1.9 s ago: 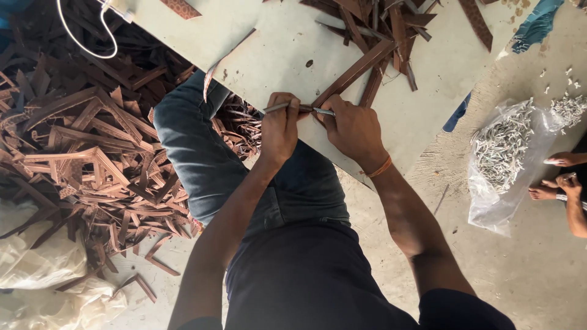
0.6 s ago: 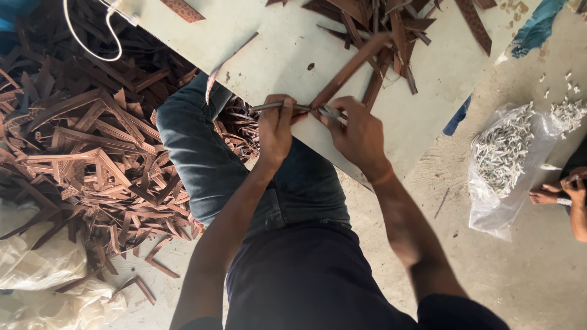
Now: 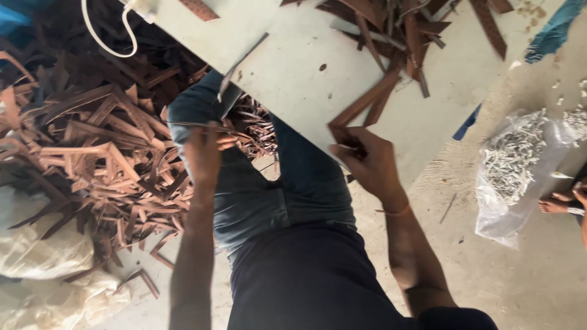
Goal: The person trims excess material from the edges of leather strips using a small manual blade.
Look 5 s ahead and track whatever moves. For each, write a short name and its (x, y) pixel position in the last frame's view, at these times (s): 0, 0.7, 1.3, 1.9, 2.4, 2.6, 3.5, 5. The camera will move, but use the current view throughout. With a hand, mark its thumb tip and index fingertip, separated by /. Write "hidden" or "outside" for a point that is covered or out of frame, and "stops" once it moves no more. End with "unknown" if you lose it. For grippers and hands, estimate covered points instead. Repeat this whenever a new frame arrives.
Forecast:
small metal snipping blade: (349, 147) (393, 111) (401, 99) (369, 161) (450, 134) (411, 139) (366, 129) (339, 120)
V-shaped brown leather strap: (353, 110) (85, 173) hidden hidden hidden hidden hidden hidden
V-shaped brown leather strap: hidden hidden (404, 44) (315, 104) (367, 115) (333, 105) (346, 95) (347, 92)
left hand: (213, 124)/(219, 127) (126, 177)/(143, 167) (265, 159)/(270, 153) (330, 127)/(338, 118) (331, 136)/(334, 135) (326, 140)/(323, 145) (332, 118)/(330, 114) (325, 129)/(329, 115)
right hand: (331, 147)/(342, 133) (374, 106)/(376, 96) (388, 99)/(397, 81) (347, 168)/(346, 162) (420, 133)/(419, 119) (389, 124)/(402, 106) (351, 124)/(353, 118) (341, 122)/(345, 122)

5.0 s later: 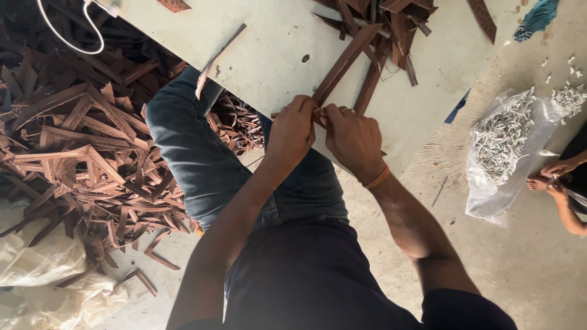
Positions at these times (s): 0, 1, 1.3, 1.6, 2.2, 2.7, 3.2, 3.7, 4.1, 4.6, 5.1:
left hand: (310, 123)/(314, 107) (309, 104)/(310, 103) (303, 102)/(306, 101) (305, 107)/(309, 103) (304, 118)/(309, 107) (299, 107)/(301, 104) (302, 111)/(306, 107) (295, 107)/(300, 103) (295, 98)/(299, 101) stops
right hand: (326, 115)/(330, 115) (322, 117)/(327, 113) (322, 117)/(329, 112) (321, 115)/(328, 108) (319, 116)/(327, 112) (322, 116)/(331, 109) (319, 117)/(329, 112) (315, 117)/(327, 110) (315, 115)/(327, 108) (314, 113)/(326, 108) (317, 117)/(326, 110)

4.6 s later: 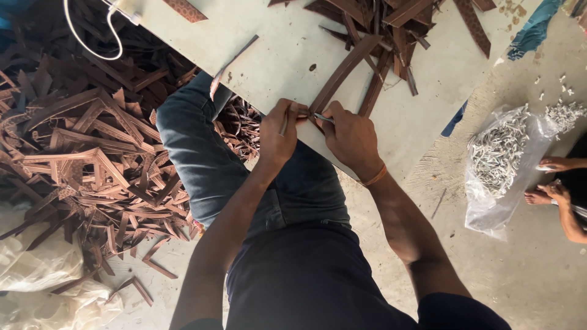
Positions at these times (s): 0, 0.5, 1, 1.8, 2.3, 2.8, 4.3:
small metal snipping blade: (324, 118) (324, 120) (322, 120) (322, 117) (322, 121) (316, 118) (302, 161)
V-shaped brown leather strap: (330, 87) (332, 91) (331, 91) (329, 91) (330, 91) (330, 89) (272, 123)
left hand: (295, 102)/(301, 108) (299, 104)/(302, 110) (300, 104)/(302, 109) (305, 122)/(305, 116) (293, 110)/(294, 109) (296, 109)/(295, 110) (233, 131)/(235, 127)
right hand: (318, 119)/(330, 114) (321, 123)/(330, 116) (317, 122)/(328, 115) (316, 119)/(326, 114) (315, 122)/(328, 116) (311, 120)/(320, 114) (292, 159)/(296, 136)

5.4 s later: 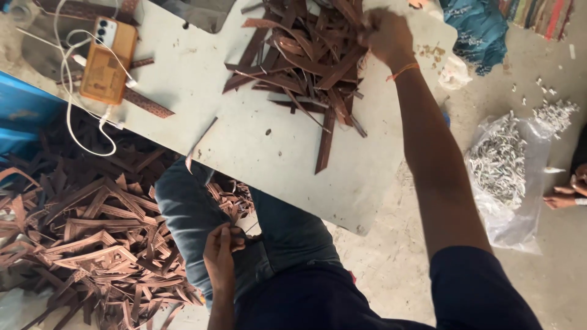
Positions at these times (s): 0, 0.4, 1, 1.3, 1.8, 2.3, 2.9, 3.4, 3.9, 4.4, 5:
small metal snipping blade: (369, 29) (368, 38) (334, 205) (313, 222) (321, 181) (321, 174) (329, 174) (309, 188) (302, 188) (301, 186) (298, 182)
V-shaped brown leather strap: (353, 23) (353, 30) (300, 179) (288, 170) (285, 169) (284, 169) (285, 171) (292, 167) stops
left hand: (224, 230)/(228, 223) (236, 213)/(240, 208) (302, 182)/(299, 173) (289, 174)/(285, 172) (283, 183)/(282, 179) (287, 183)/(278, 176) (289, 185)/(280, 177) (286, 188)/(287, 178) (289, 193)/(287, 176) (289, 191)/(288, 175) (292, 192)/(288, 181)
right hand: (363, 29)/(369, 18) (357, 49)/(365, 33) (322, 184)/(323, 181) (299, 225)/(297, 220) (308, 178)/(314, 172) (303, 175)/(306, 168) (310, 173)/(312, 168) (291, 189)/(290, 176) (298, 191)/(305, 181) (299, 188)/(304, 183) (296, 185)/(301, 182)

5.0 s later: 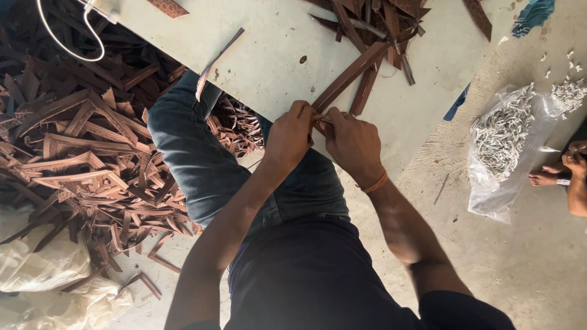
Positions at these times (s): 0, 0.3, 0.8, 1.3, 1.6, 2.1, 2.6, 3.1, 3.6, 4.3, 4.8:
left hand: (314, 131)/(314, 118) (307, 114)/(306, 112) (310, 121)/(308, 111) (304, 106)/(304, 109) (303, 104)/(303, 109) (300, 107)/(302, 109) (302, 114)/(298, 110) (303, 118)/(299, 112) (292, 104)/(292, 101) (288, 99)/(290, 105) (285, 99)/(289, 106)
right hand: (323, 123)/(330, 120) (324, 124)/(331, 121) (322, 122)/(330, 120) (322, 124)/(329, 118) (320, 124)/(329, 121) (320, 121)/(328, 114) (317, 122)/(329, 117) (317, 124)/(330, 114) (317, 122)/(326, 111) (312, 124)/(326, 112) (309, 121)/(320, 112)

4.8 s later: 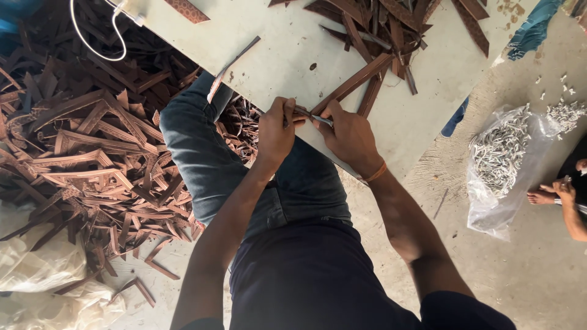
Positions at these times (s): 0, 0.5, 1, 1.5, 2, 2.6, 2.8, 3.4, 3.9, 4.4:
small metal snipping blade: (323, 120) (319, 116) (326, 139) (326, 146) (319, 154) (432, 66) (434, 29) (423, 102) (338, 169) (350, 120)
V-shaped brown leather strap: (326, 103) (326, 100) (293, 123) (273, 128) (266, 139) (5, 197) (43, 210) hidden hidden hidden
V-shaped brown leather strap: hidden hidden hidden hidden hidden hidden (427, 7) (439, 60) (328, 120) (317, 112)
left hand: (293, 100)/(296, 108) (290, 101)/(296, 109) (235, 117)/(246, 116) (129, 131)/(139, 128) (249, 128)/(269, 137) (179, 152)/(193, 144) (229, 151)/(239, 146) (294, 147)/(302, 142) (332, 115)/(323, 110) (320, 126)/(315, 115)
right hand: (316, 123)/(327, 114) (313, 118)/(326, 113) (319, 136)/(325, 131) (314, 145)/(324, 135) (312, 152)/(313, 143) (420, 52)/(428, 48) (416, 25)/(428, 10) (437, 68)/(434, 69) (324, 169)/(326, 161) (347, 121)/(347, 113)

